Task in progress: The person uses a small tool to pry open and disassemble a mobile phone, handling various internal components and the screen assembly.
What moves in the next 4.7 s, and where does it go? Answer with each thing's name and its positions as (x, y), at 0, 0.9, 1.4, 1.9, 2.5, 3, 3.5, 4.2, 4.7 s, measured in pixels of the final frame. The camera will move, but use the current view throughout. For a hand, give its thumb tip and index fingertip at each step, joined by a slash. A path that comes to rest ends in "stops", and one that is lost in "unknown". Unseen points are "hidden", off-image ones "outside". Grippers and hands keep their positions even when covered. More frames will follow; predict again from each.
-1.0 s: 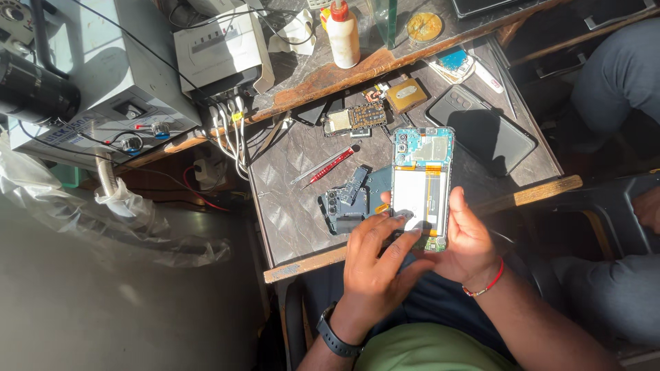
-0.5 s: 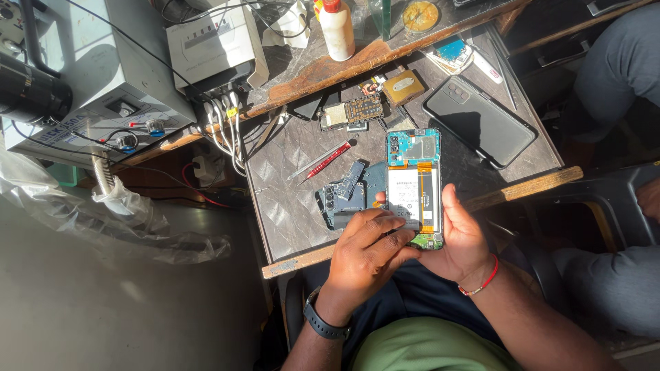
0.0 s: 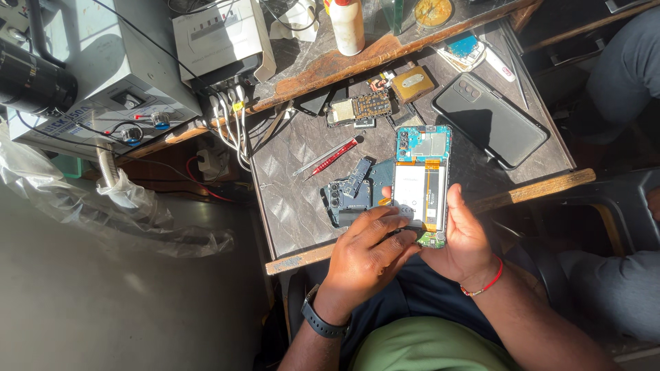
opened smartphone with exposed battery and blue circuit board: (421, 187) (421, 186) (470, 222) (423, 209) (467, 234) (446, 238) (432, 233) (414, 215) (412, 165)
left hand: (417, 254)/(413, 235) (413, 231)/(412, 220) (405, 309)/(391, 283) (383, 275)/(374, 257) (393, 332)/(407, 341) (382, 338)/(392, 337) (404, 329)/(407, 314) (399, 297)/(407, 285) (423, 242)/(402, 188)
right hand: (460, 184)/(402, 177) (459, 181)/(404, 175) (505, 252)/(421, 200) (468, 223)/(405, 184) (515, 236)/(414, 231) (498, 262)/(403, 227) (495, 241)/(396, 226) (464, 208)/(392, 203) (435, 168)/(395, 152)

